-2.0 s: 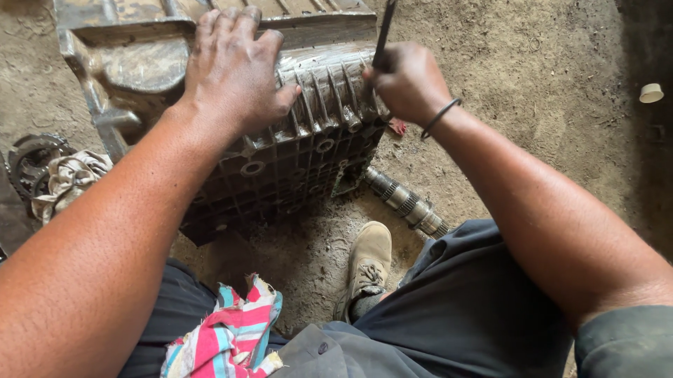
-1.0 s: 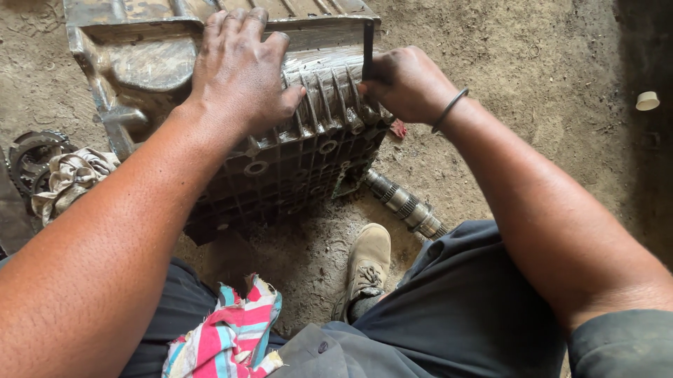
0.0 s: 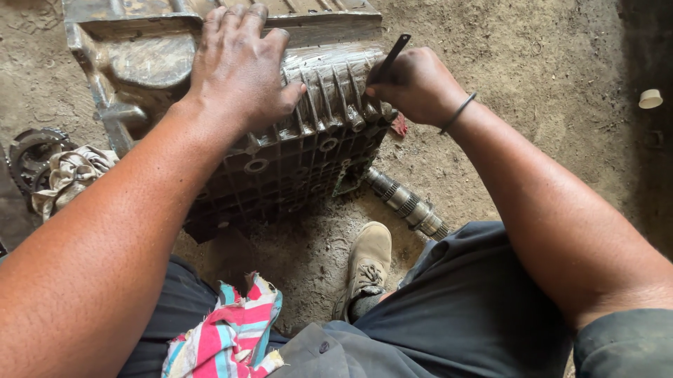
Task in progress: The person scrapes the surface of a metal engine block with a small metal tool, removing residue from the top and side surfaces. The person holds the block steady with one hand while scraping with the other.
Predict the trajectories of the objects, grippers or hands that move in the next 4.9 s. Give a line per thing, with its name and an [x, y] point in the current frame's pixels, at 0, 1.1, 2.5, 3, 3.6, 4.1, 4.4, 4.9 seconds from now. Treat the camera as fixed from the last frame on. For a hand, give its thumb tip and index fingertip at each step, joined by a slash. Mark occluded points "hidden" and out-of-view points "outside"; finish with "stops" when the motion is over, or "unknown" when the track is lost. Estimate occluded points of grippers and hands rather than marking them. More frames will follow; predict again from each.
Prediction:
thin flat black metal scraper blade: [386, 64] [386, 66] [383, 61] [380, 59] [395, 45] [397, 39] [394, 40] [393, 33]
right hand: [371, 87]/[371, 86] [363, 87]/[364, 91] [366, 89]/[366, 90] [365, 100]/[363, 100] [367, 68]/[366, 78] [367, 65]/[365, 74] [365, 66]/[364, 77] [364, 55]/[363, 66]

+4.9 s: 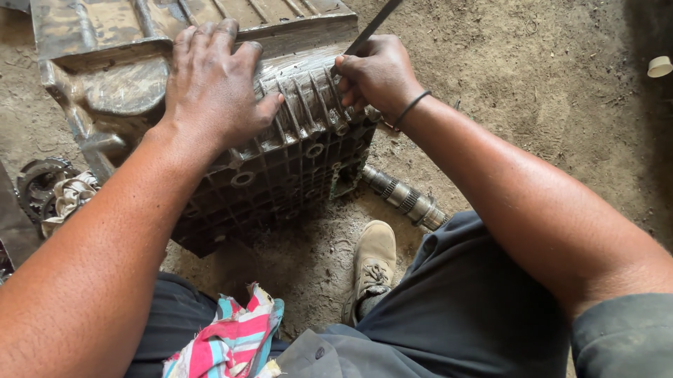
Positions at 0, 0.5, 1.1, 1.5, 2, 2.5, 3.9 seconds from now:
thin flat black metal scraper blade: [367, 33] [351, 35] [381, 42] [376, 48] [383, 56] [368, 46] [361, 55]
right hand: [340, 57]/[341, 68] [337, 61]/[335, 70] [352, 67]/[356, 64] [356, 58]/[353, 68] [354, 69]/[358, 87] [345, 53]/[345, 72] [342, 75]/[348, 91]

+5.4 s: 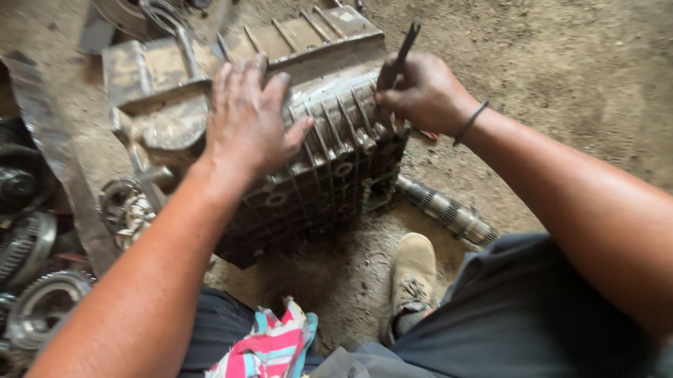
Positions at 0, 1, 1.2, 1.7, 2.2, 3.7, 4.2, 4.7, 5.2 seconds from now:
thin flat black metal scraper blade: [400, 61] [371, 54] [363, 76] [368, 64] [369, 85] [366, 80] [368, 74] [362, 77] [363, 85]
left hand: [311, 121]/[278, 77] [319, 102]/[288, 69] [321, 99]/[290, 64] [320, 98]/[291, 57] [318, 99]/[292, 51] [308, 101]/[274, 51] [310, 97]/[276, 48] stops
right hand: [380, 93]/[381, 94] [355, 72]/[357, 85] [363, 108]/[361, 109] [355, 86]/[357, 91] [358, 103]/[360, 105] [337, 89]/[349, 105] [335, 84]/[337, 90] [338, 87]/[335, 78] [341, 96]/[345, 89]

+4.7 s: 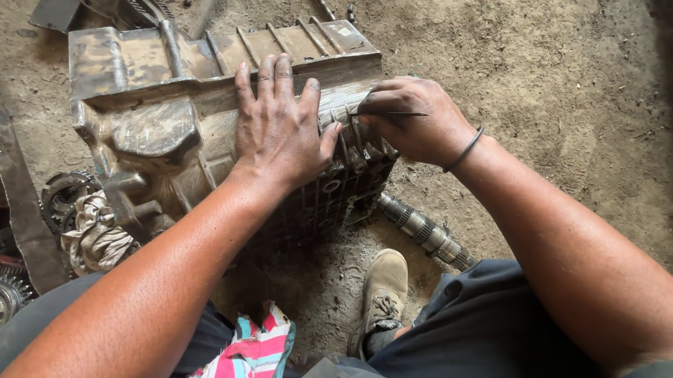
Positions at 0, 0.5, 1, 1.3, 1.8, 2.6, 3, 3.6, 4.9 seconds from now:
thin flat black metal scraper blade: [389, 113] [389, 120] [389, 127] [396, 132] [425, 79] [407, 60] [410, 56] [412, 53] [424, 74]
right hand: [365, 122]/[362, 113] [367, 129]/[370, 123] [361, 132]/[364, 132] [370, 148]/[369, 144] [397, 93]/[404, 109] [392, 79]/[392, 90] [391, 80]/[389, 93] [392, 75]/[391, 90] [390, 97]/[390, 102]

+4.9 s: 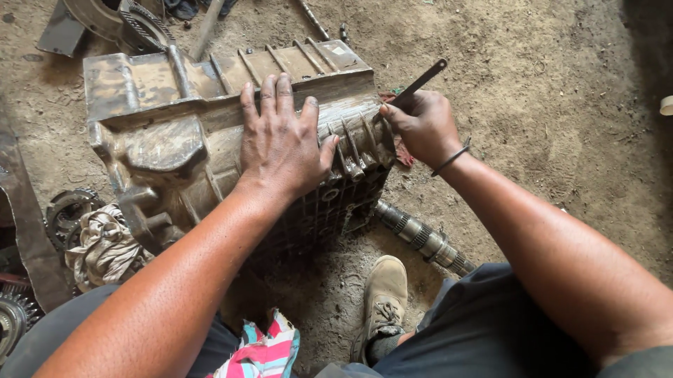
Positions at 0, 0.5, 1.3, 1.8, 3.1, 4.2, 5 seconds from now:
thin flat black metal scraper blade: [412, 88] [397, 105] [418, 98] [410, 97] [397, 94] [402, 90] [402, 95]
right hand: [381, 109]/[381, 115] [376, 110]/[378, 118] [395, 94]/[391, 103] [372, 107]/[374, 116] [373, 113]/[376, 126] [366, 106]/[374, 113] [367, 116]/[372, 120]

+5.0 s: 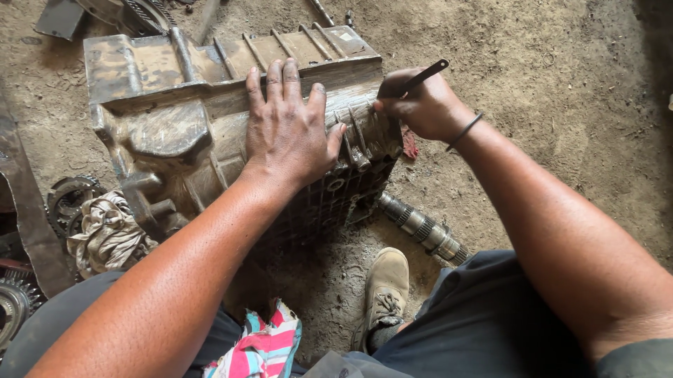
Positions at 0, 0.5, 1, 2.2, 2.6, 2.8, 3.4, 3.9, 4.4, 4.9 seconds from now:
thin flat black metal scraper blade: [410, 84] [406, 78] [401, 87] [410, 75] [409, 75] [413, 72] [412, 75] [413, 76] [410, 81] [420, 69]
right hand: [374, 105]/[379, 109] [376, 104]/[379, 106] [377, 106]/[378, 109] [383, 94]/[377, 92] [383, 97]/[379, 98] [386, 86]/[381, 88] [386, 87]/[381, 91] [382, 100]/[380, 106] [383, 109]/[380, 113] [392, 86]/[389, 91]

